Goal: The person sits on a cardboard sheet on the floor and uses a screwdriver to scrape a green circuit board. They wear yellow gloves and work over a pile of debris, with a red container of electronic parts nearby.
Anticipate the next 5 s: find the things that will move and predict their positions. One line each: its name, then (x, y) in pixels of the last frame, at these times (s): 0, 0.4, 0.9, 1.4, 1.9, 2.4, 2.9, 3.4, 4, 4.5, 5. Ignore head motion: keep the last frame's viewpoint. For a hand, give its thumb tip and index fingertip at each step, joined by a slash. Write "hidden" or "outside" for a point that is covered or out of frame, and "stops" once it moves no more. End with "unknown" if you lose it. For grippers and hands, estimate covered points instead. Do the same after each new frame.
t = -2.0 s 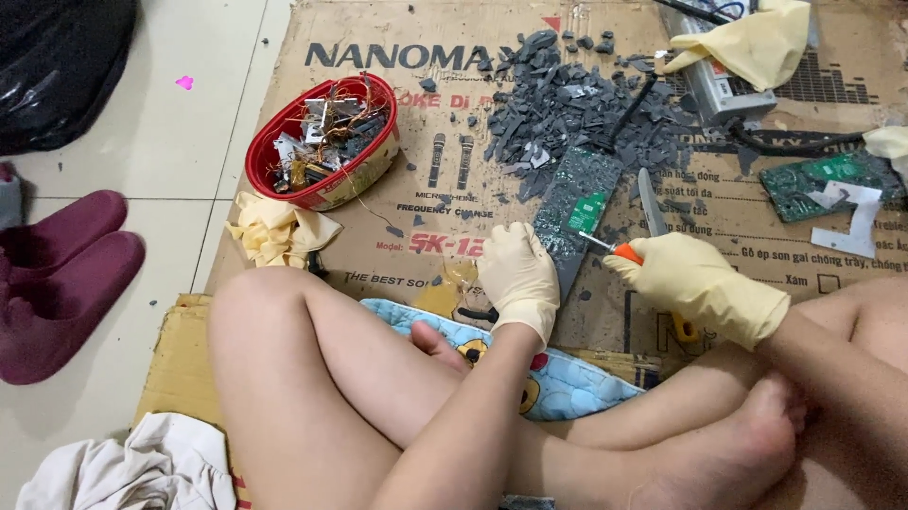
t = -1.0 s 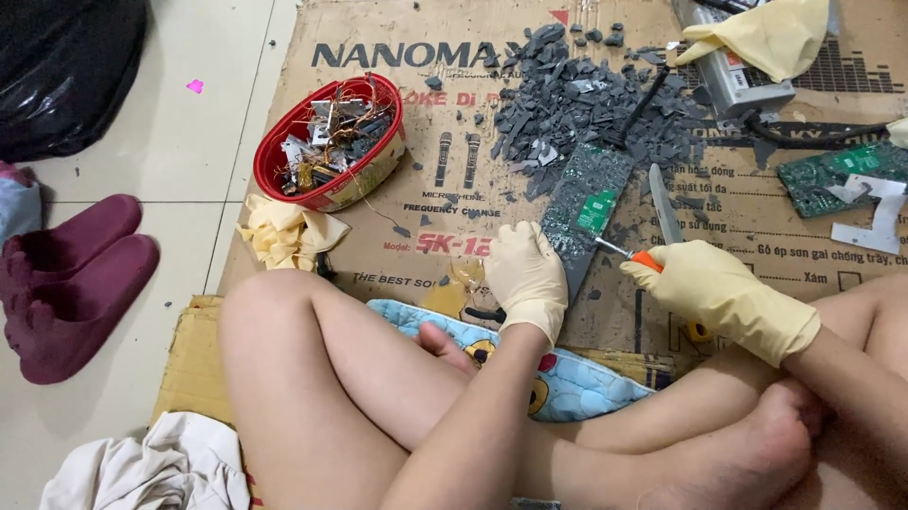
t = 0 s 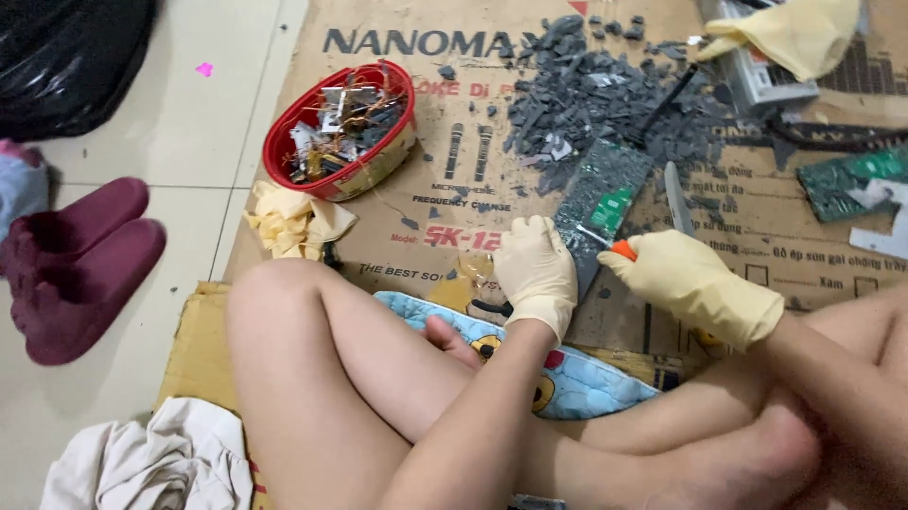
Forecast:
orange and blue screwdriver: (624, 249) (662, 256) (646, 251) (627, 248) (622, 254) (633, 238) (619, 224) (621, 242) (609, 236) (626, 218) (618, 207)
right hand: (603, 253)/(627, 275) (645, 265)/(668, 281) (628, 262)/(654, 276) (611, 258)/(639, 278) (605, 257)/(641, 288) (620, 252)/(663, 268) (597, 223)/(624, 254) (619, 243)/(617, 262) (613, 233)/(617, 255) (610, 229)/(613, 261) (609, 215)/(615, 242)

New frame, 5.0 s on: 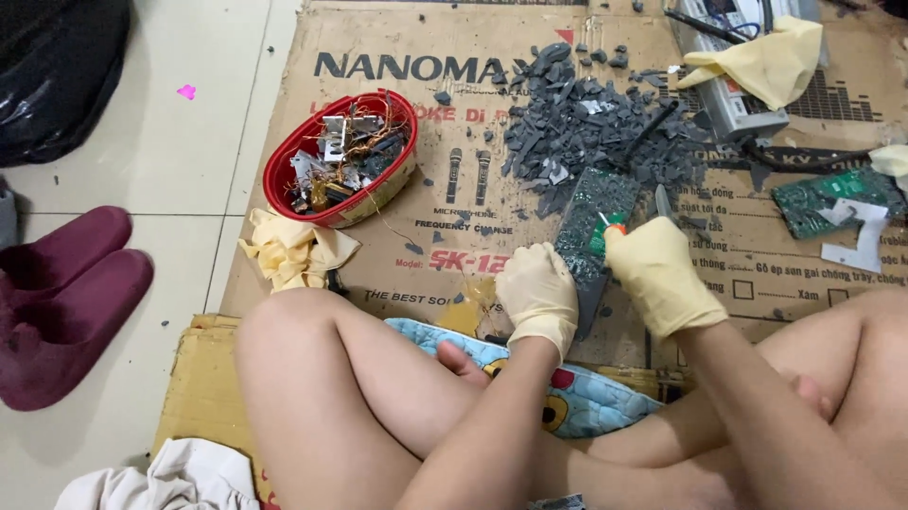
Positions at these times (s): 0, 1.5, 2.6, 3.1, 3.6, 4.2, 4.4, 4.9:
orange and blue screwdriver: (617, 231) (652, 233) (676, 280) (684, 295) (694, 271) (682, 248) (679, 250) (676, 254)
long green circuit board with gray coating: (593, 244) (608, 244) (617, 257) (621, 256) (641, 257) (644, 269) stops
left hand: (550, 248)/(548, 268) (556, 243)/(550, 263) (553, 208)/(567, 187) (584, 190)/(560, 192) (594, 193)/(578, 177) (607, 183)/(585, 202) (594, 192)/(581, 205) (592, 203)/(584, 211)
right hand: (610, 239)/(616, 264) (656, 223)/(655, 261) (683, 283)/(651, 307) (690, 294)/(663, 321) (704, 273)/(667, 298) (682, 253)/(658, 273) stops

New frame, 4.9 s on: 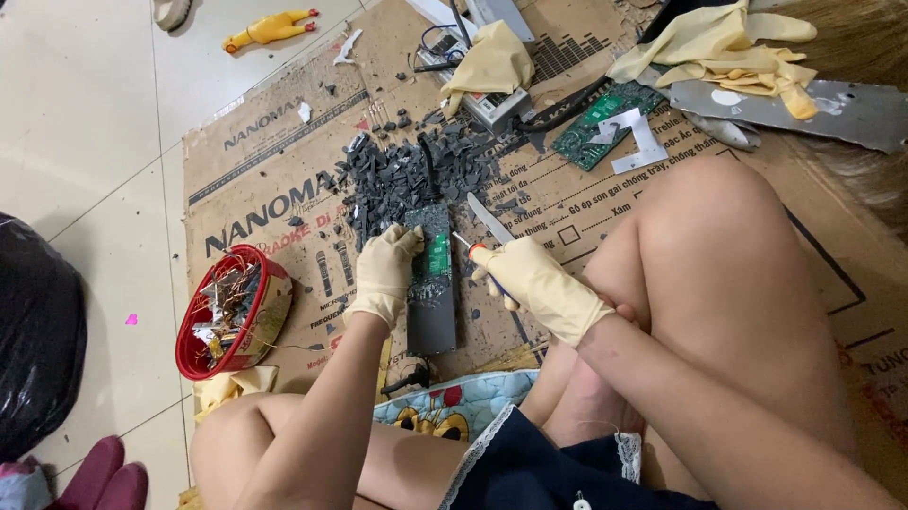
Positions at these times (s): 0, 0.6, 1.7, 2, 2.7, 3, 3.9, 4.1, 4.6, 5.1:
left hand: (419, 245)/(421, 253) (420, 251)/(416, 244) (413, 223)/(421, 225) (425, 242)/(416, 237) (410, 227)/(417, 222) (421, 241)/(419, 234) (421, 238)/(417, 236) (424, 237)/(418, 235) (434, 256)/(420, 242) (428, 256)/(423, 272)
right hand: (479, 253)/(480, 277) (478, 253)/(479, 279) (481, 257)/(484, 284) (481, 258)/(482, 285) (478, 259)/(480, 287) (478, 259)/(481, 288) (477, 259)/(482, 288) (477, 261)/(480, 288) (474, 270)/(484, 284) (463, 269)/(475, 253)

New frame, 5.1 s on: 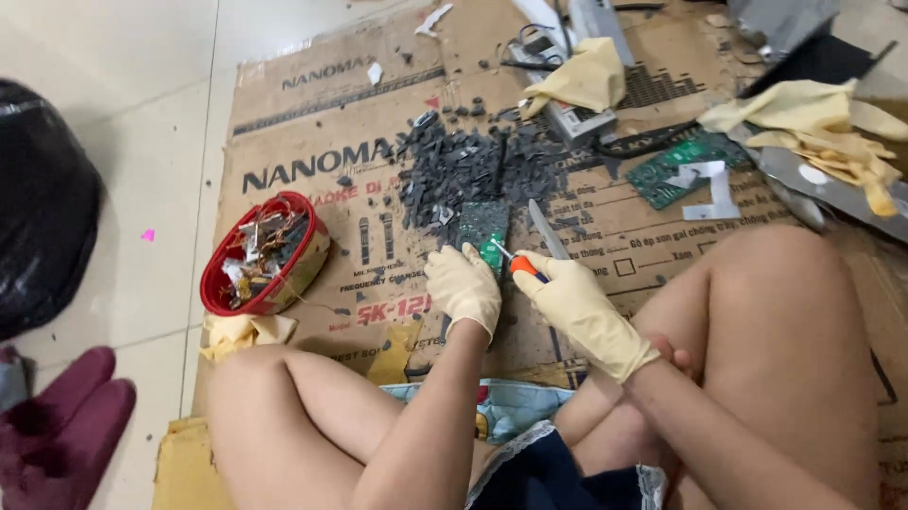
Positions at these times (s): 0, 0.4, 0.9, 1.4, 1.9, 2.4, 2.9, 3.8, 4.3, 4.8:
orange and blue screwdriver: (521, 265) (504, 245) (494, 251) (507, 257) (491, 251) (493, 255) (487, 249) (486, 246) (478, 247) (575, 215)
right hand: (517, 272)/(527, 257) (495, 247)/(500, 243) (485, 250)/(492, 251) (503, 256)/(511, 253) (488, 244)/(493, 251) (484, 260)/(491, 255) (480, 254)/(483, 255) (479, 248)/(486, 244) (467, 250)/(483, 257) (575, 215)/(572, 214)

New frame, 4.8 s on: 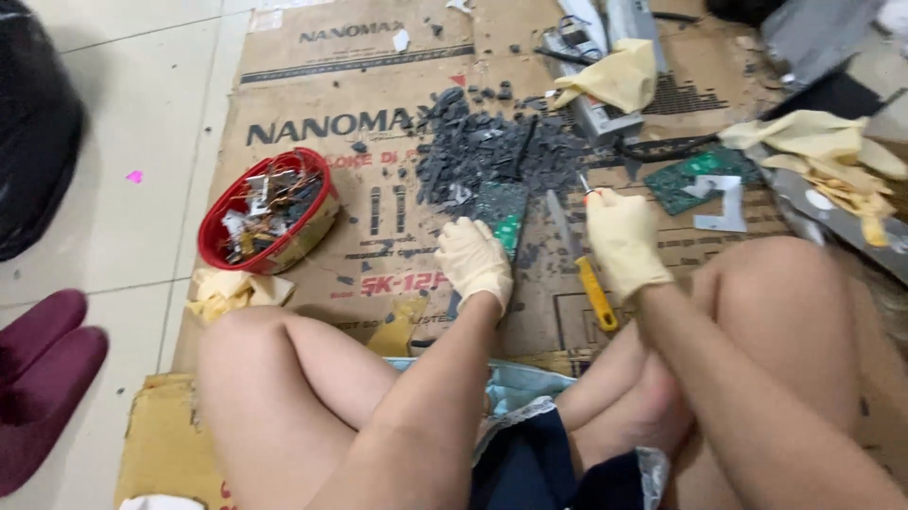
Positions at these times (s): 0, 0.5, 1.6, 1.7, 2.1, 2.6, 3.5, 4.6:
orange and blue screwdriver: (593, 198) (617, 229) (611, 234) (612, 233) (609, 234) (610, 234) (609, 233) (604, 244)
left hand: (479, 224)/(472, 233) (486, 218)/(476, 219) (471, 217)/(471, 216) (472, 214)/(470, 216) (434, 193)/(440, 187) (469, 222)/(462, 228) (483, 222)/(475, 231) (487, 237)/(476, 244)
right hand: (594, 198)/(589, 198) (622, 232)/(616, 227) (614, 237)/(608, 231) (613, 237)/(609, 231) (612, 236)/(608, 230) (613, 237)/(608, 232) (610, 237)/(607, 232) (600, 246)/(601, 238)

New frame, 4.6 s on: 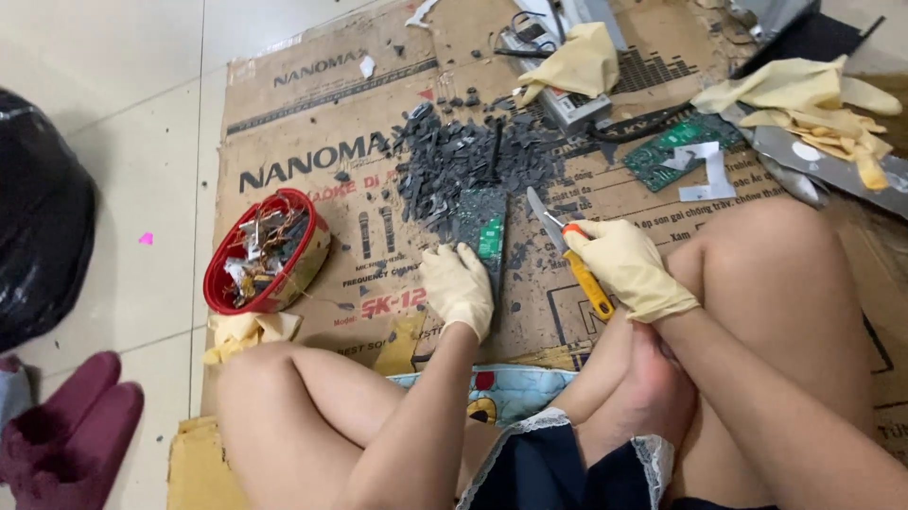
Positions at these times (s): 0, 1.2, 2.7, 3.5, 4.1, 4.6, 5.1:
orange and blue screwdriver: (573, 234) (507, 232) (495, 225) (495, 221) (480, 174) (498, 251) (482, 247)
long green circuit board with gray coating: (474, 262) (488, 261) stops
right hand: (567, 237)/(571, 229) (510, 235)/(516, 230) (493, 227)/(496, 227) (492, 222)/(499, 224) (479, 179)/(480, 179) (487, 249)/(500, 245) (475, 248)/(480, 241)

